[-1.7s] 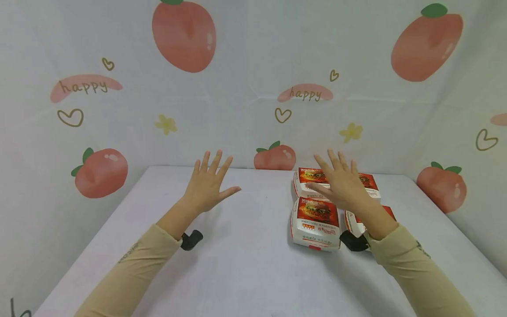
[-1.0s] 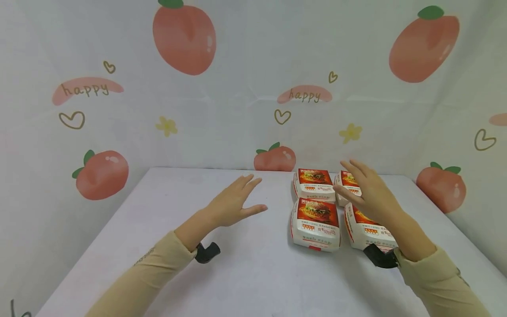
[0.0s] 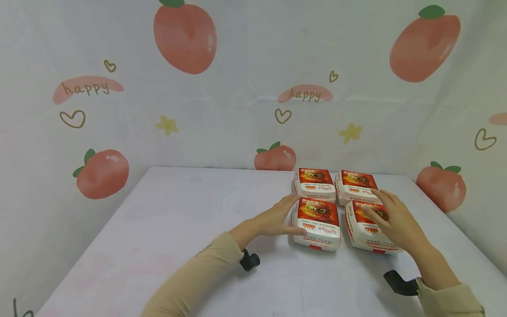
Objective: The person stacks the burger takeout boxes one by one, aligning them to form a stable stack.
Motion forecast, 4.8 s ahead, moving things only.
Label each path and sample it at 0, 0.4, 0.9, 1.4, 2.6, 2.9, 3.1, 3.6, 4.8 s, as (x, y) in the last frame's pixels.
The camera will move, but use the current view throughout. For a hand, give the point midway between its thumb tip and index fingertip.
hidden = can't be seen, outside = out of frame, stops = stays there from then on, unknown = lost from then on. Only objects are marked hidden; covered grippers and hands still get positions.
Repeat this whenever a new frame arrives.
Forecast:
red and white burger box: (316, 224) (316, 224) (317, 223) (314, 224) (269, 214) (261, 215) stops
red and white burger box: (372, 226) (372, 226) (372, 226) (372, 226) (372, 226) (372, 226) (372, 226) (372, 225) (369, 215)
left hand: (302, 214) (307, 216) (308, 216) (307, 217) (259, 211) (251, 212) stops
right hand: (367, 199) (371, 203) (373, 205) (374, 207) (369, 212) (369, 211) (369, 212) (369, 218) (368, 210)

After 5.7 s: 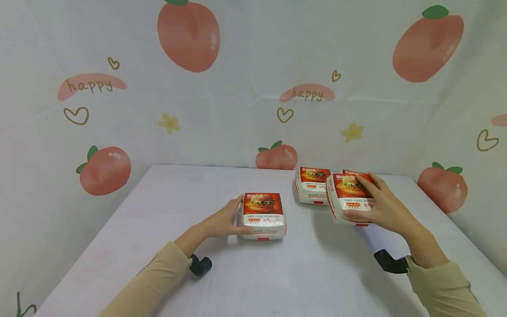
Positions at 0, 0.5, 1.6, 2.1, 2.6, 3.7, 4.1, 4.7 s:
red and white burger box: (353, 199) (345, 193) (323, 185) (310, 186) (300, 188) (280, 193) (274, 194) (268, 196)
right hand: (351, 194) (342, 188) (319, 181) (306, 184) (294, 185) (274, 190) (268, 191) (262, 192)

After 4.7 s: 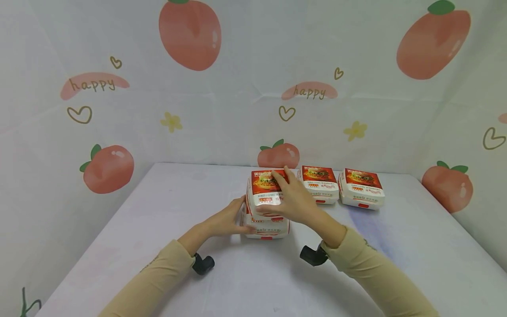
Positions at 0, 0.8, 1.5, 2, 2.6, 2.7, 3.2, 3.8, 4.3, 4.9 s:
left hand: (250, 213) (252, 214) (253, 215) (248, 211) (246, 204) (246, 204) unknown
right hand: (264, 190) (260, 192) (260, 193) (261, 192) (277, 177) (282, 176) (309, 175) (349, 181) (373, 188) (369, 192)

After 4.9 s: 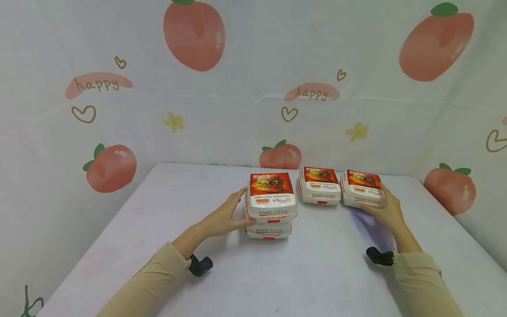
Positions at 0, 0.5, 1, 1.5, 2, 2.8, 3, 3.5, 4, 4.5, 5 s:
red and white burger box: (364, 189) (364, 189) (364, 188) (366, 187) (369, 186) (369, 182) (369, 181) (366, 176) (362, 173) (357, 170) (353, 167)
right hand: (371, 193) (368, 195) (368, 194) (371, 194) (374, 193) (376, 190) (375, 187) (373, 183) (370, 182) (365, 179) (362, 176)

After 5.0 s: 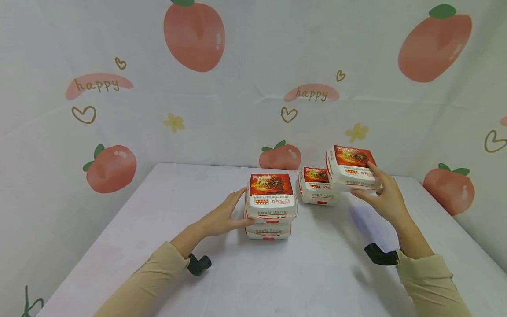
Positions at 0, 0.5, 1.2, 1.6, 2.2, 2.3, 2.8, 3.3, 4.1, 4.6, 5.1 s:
red and white burger box: (353, 168) (349, 166) (341, 162) (336, 160) (330, 157) (328, 157) (324, 157) (319, 158) (308, 161) (299, 164) (291, 168)
right hand: (361, 177) (358, 173) (349, 169) (345, 168) (338, 165) (337, 165) (333, 165) (328, 167) (318, 169) (309, 173) (302, 176)

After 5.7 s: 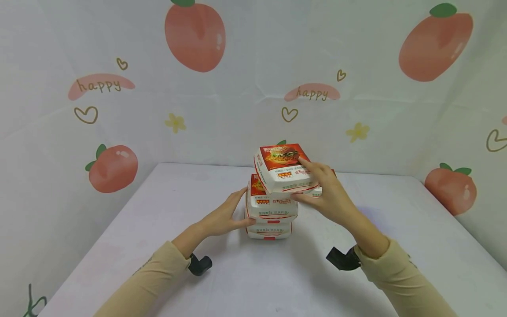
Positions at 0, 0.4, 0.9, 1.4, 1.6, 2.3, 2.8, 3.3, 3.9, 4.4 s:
red and white burger box: (285, 171) (282, 171) (279, 173) (277, 174) stops
right hand: (294, 178) (291, 179) (286, 180) (283, 183) (282, 182) (281, 185) (280, 186) (281, 185) (280, 184) (284, 182)

